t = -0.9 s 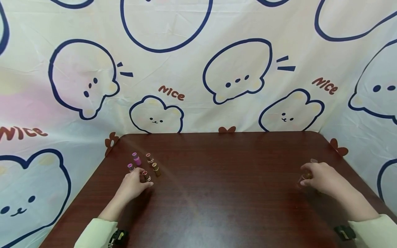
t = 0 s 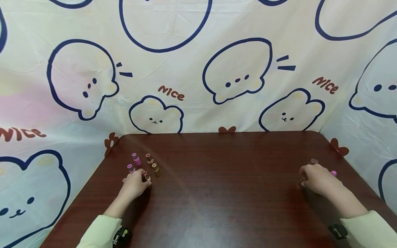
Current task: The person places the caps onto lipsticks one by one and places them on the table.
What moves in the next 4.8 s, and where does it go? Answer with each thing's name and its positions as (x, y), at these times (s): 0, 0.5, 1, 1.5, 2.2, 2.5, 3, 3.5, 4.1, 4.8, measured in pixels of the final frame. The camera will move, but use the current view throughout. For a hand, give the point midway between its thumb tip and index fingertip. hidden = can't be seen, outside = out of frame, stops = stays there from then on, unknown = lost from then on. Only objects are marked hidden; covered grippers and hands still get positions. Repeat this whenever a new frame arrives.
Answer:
rose-gold lipstick tube: (146, 176) (149, 174) (162, 166) (175, 161) (196, 157) (201, 158) (211, 158) (217, 157) (221, 158) (223, 159)
clear lipstick cap: (302, 181) (299, 174) (285, 163) (273, 156) (253, 154) (249, 153) (243, 154) (239, 156) (235, 158) (232, 160)
left hand: (144, 181) (147, 178) (158, 171) (171, 166) (190, 162) (196, 161) (207, 161) (212, 160) (217, 161) (220, 161)
right hand: (298, 181) (294, 174) (281, 163) (272, 155) (254, 154) (249, 153) (243, 154) (238, 156) (233, 158) (230, 160)

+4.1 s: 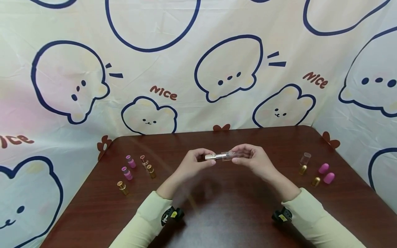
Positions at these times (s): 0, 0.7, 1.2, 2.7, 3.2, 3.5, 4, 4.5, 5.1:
rose-gold lipstick tube: (215, 156) (217, 157) (218, 158) (219, 151) (228, 142) (231, 142) (235, 139) (240, 138) (242, 146)
clear lipstick cap: (229, 156) (226, 158) (226, 158) (227, 149) (234, 140) (236, 140) (239, 135) (243, 134) (243, 141)
left hand: (212, 159) (214, 160) (214, 160) (199, 165) (178, 172) (163, 174) (142, 184) (122, 196) (111, 193)
right hand: (228, 156) (224, 158) (223, 158) (225, 148) (231, 138) (234, 136) (235, 132) (238, 132) (240, 136)

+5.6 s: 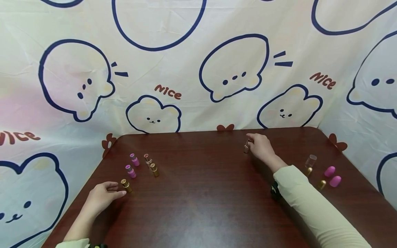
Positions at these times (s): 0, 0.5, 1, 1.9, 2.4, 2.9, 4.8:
gold lipstick tube: (127, 185) (127, 185) (126, 184) (126, 184) (128, 181) (133, 179) (159, 167)
left hand: (118, 188) (121, 187) (123, 186) (124, 187) (125, 186) (129, 184) (155, 173)
right hand: (244, 138) (241, 138) (241, 137) (252, 135) (264, 139) (276, 143) unknown

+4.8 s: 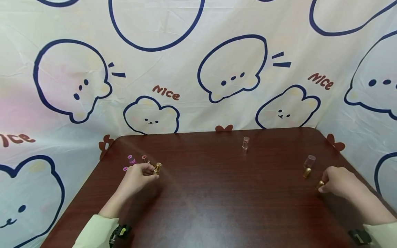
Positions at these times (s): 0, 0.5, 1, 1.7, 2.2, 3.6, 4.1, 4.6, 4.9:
gold lipstick tube: (157, 169) (166, 166) (174, 161) (181, 155) (184, 152) (199, 147) (205, 147) (208, 148) (209, 148)
gold lipstick cap: (319, 185) hidden hidden (298, 169) (280, 158) (237, 145) (230, 145) (224, 146) (223, 147)
left hand: (153, 175) (162, 172) (170, 167) (176, 159) (179, 156) (195, 150) (201, 149) (204, 150) (205, 150)

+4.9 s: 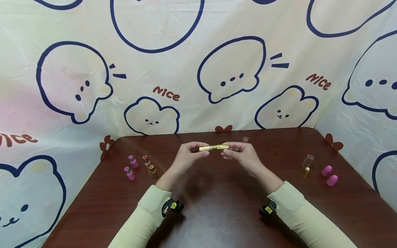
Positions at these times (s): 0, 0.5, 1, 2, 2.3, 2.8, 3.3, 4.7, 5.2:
gold lipstick tube: (209, 148) (210, 149) (211, 149) (210, 151) (209, 151) (214, 147) (219, 144) (233, 152) (234, 155)
gold lipstick cap: (223, 147) (220, 147) (219, 149) (218, 151) (217, 149) (222, 145) (227, 142) (235, 147) (235, 148)
left hand: (205, 150) (206, 150) (207, 151) (206, 153) (206, 153) (197, 155) (185, 165) (150, 181) (144, 179)
right hand: (219, 148) (216, 149) (216, 149) (214, 152) (214, 151) (218, 146) (222, 143) (230, 149) (233, 153)

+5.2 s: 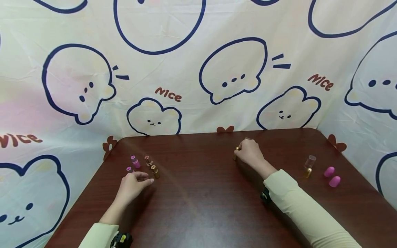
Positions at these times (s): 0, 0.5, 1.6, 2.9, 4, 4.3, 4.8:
gold lipstick tube: (155, 171) (155, 171) (155, 169) (159, 167) (166, 165) stops
left hand: (146, 179) (147, 175) (153, 174) (158, 172) (164, 170) stops
right hand: (234, 154) (232, 153) (231, 153) (234, 149) (263, 153) (275, 154) (292, 161)

